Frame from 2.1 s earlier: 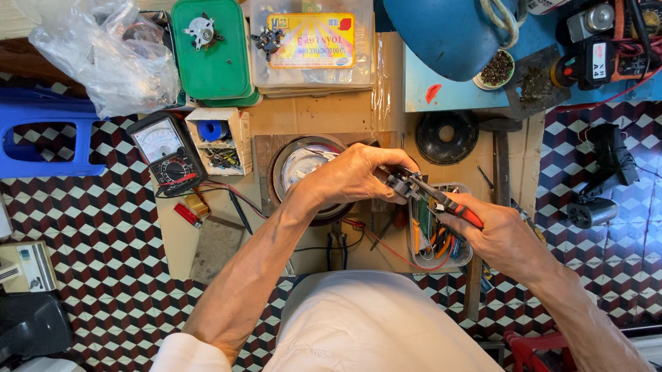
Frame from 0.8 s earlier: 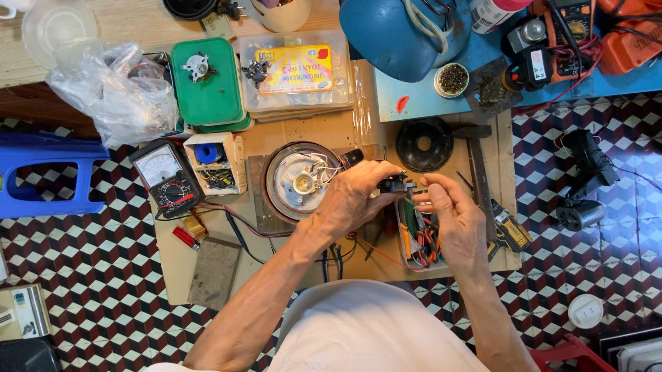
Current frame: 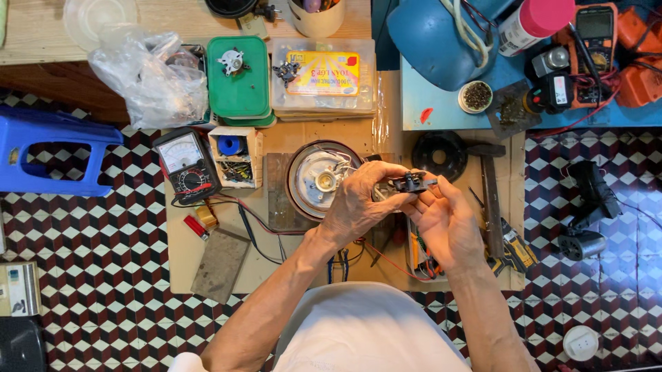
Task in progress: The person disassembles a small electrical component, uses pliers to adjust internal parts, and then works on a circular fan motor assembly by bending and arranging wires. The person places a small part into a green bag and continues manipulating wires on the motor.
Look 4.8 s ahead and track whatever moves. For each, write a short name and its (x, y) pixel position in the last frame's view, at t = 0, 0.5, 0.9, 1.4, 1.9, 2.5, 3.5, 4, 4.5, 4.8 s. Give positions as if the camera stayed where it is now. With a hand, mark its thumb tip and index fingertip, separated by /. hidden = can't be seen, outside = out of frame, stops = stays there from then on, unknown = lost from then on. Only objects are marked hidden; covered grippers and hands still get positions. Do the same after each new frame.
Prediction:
black kettle thermostat switch: (411, 184) (388, 174) (390, 183) (382, 174) hidden hidden (186, 59) (378, 284) (489, 329) (470, 316)
black kettle thermostat switch: (287, 71) (287, 71) (287, 71) (287, 71) (283, 67) (278, 55) (194, 46) (396, 275) (505, 324) (485, 317)
black and silver kettle thermostat switch: (232, 62) (232, 62) (232, 62) (232, 62) (232, 62) (232, 62) (208, 47) (409, 268) (511, 341) (489, 329)
left hand: (409, 197)/(404, 172) (395, 192)/(380, 161) (380, 204)/(385, 166) (373, 195)/(373, 162) (287, 85)/(271, 55) (276, 70)/(267, 42) (211, 55)/(188, 38) (396, 285)/(396, 257) (508, 369)/(510, 315) (479, 336)/(480, 300)
right hand: (444, 177)/(420, 171) (387, 194)/(400, 161) (397, 196)/(396, 175) (387, 185)/(386, 162) (409, 196)/(408, 185) (405, 200)/(406, 191) (425, 204)/(421, 197) (416, 242)/(388, 244) (533, 344)/(506, 310) (521, 324)/(484, 290)

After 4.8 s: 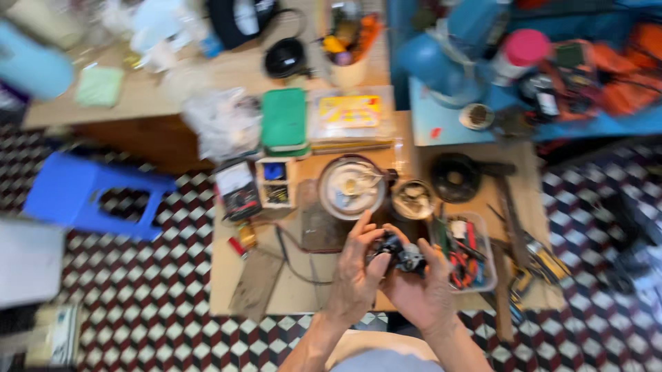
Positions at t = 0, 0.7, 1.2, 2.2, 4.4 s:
black kettle thermostat switch: (385, 249) outside outside outside hidden
black kettle thermostat switch: (394, 244) outside outside outside hidden
black and silver kettle thermostat switch: (411, 259) outside outside outside hidden
left hand: (387, 256)/(384, 231) (571, 326)/(577, 322) outside outside (531, 290)/(518, 315)
right hand: (428, 242)/(396, 229) outside outside outside outside

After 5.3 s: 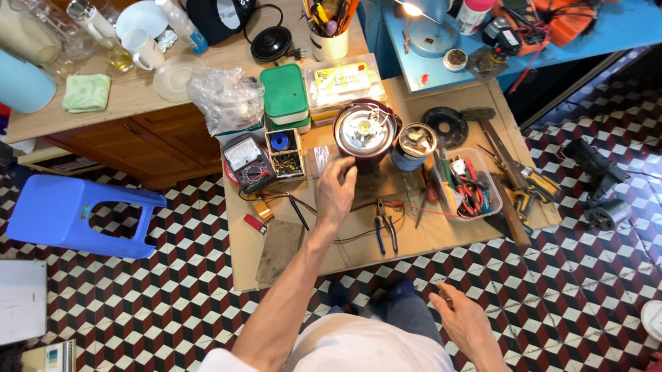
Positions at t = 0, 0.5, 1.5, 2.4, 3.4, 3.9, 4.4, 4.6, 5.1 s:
red and black needle-nose pliers: (462, 192) (462, 192) (462, 192) (462, 192) (462, 192) (462, 192) (453, 201) (470, 180) (409, 133)
white kettle wires: (376, 122) (376, 122) (376, 122) (349, 128) (382, 124) (385, 123) (374, 119) (376, 117) (379, 121)
left hand: (353, 169)/(350, 161) (354, 150)/(346, 136) (354, 159)/(345, 144) (338, 145)/(340, 140) (365, 147)/(363, 152) (362, 147)/(361, 151) (365, 143)/(368, 148) (367, 140)/(371, 146) (369, 142)/(368, 140)
right hand: (433, 296)/(440, 285) (413, 204)/(412, 193) (390, 162)/(388, 159) (360, 142)/(362, 152) (457, 183)/(453, 184) (446, 206)/(451, 201) (448, 208)/(448, 208) (474, 181)/(464, 185) (406, 160)/(397, 166)

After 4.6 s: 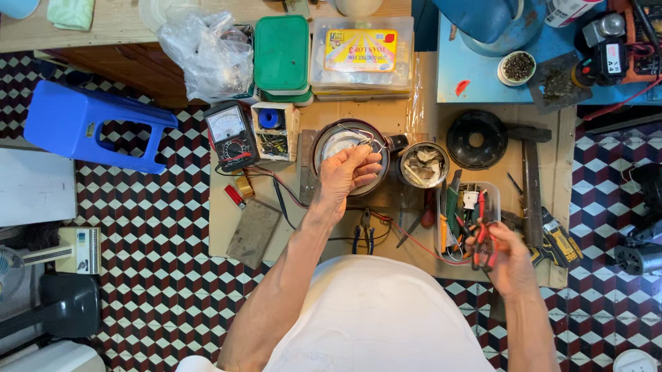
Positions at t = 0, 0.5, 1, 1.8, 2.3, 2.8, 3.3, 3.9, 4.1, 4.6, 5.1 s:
red and black needle-nose pliers: (481, 243) (399, 189) (397, 186) (397, 174) (397, 165) (397, 165) (397, 165) (393, 168) (403, 169) (404, 171) (408, 175)
white kettle wires: (367, 141) (373, 145) (378, 144) (379, 139) (380, 136) (380, 137) (381, 138) (381, 139) (388, 138) (384, 144) (386, 150)
left hand: (363, 148)/(369, 151) (366, 150)/(369, 141) (365, 137)/(382, 134) (381, 146)/(385, 131) (382, 138)/(384, 130) (384, 139)/(384, 131) (384, 141)/(385, 131) (385, 140)/(386, 131) (385, 142)/(386, 133) (382, 148)/(388, 143) (384, 157)/(389, 146)
right hand: (494, 228)/(482, 221) (400, 199)/(391, 194) (397, 193)/(388, 192) (403, 180)/(386, 184) (398, 179)/(380, 181) (397, 182)/(381, 185) (395, 180)/(378, 188) (394, 186)/(377, 189) (402, 187)/(385, 190) (405, 186)/(390, 192) (408, 191)/(396, 202)

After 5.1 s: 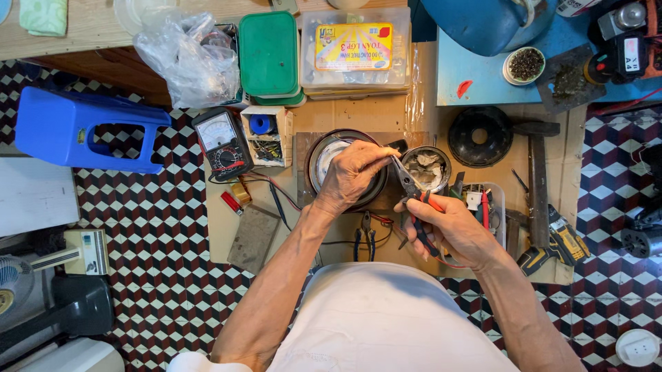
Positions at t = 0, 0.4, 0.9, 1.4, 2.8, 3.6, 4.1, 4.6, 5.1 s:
red and black needle-nose pliers: (416, 197) (412, 199) (406, 198) (404, 197) (403, 198) (407, 198) (402, 198) (399, 198) (395, 196)
right hand: (414, 201)/(400, 211) (409, 203)/(395, 215) (403, 201)/(390, 213) (403, 202)/(388, 214) (402, 203)/(389, 216) (409, 203)/(389, 210) (404, 200)/(383, 211) (402, 201)/(381, 211) (397, 196)/(381, 215)

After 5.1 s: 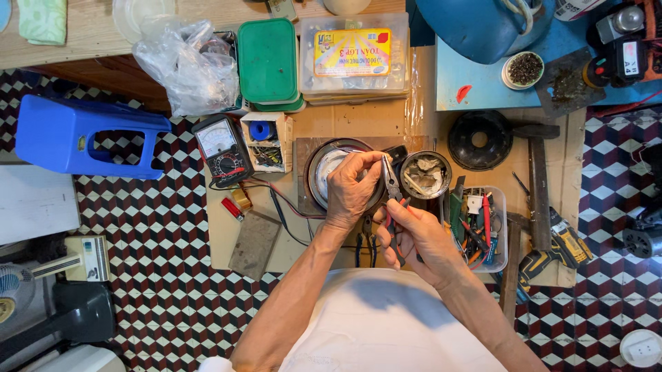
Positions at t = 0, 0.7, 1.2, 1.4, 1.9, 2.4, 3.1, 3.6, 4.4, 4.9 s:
red and black needle-nose pliers: (395, 200) (391, 201) (390, 198) (394, 199) (402, 203) (400, 204) (397, 203) (397, 203) (415, 179) (418, 172)
right hand: (397, 201)/(381, 220) (390, 202)/(378, 219) (392, 200)/(374, 215) (397, 202)/(376, 214) (403, 207)/(385, 220) (401, 207)/(382, 220) (401, 205)/(383, 220) (400, 204)/(384, 222) (415, 197)/(417, 186) (428, 190)/(423, 160)

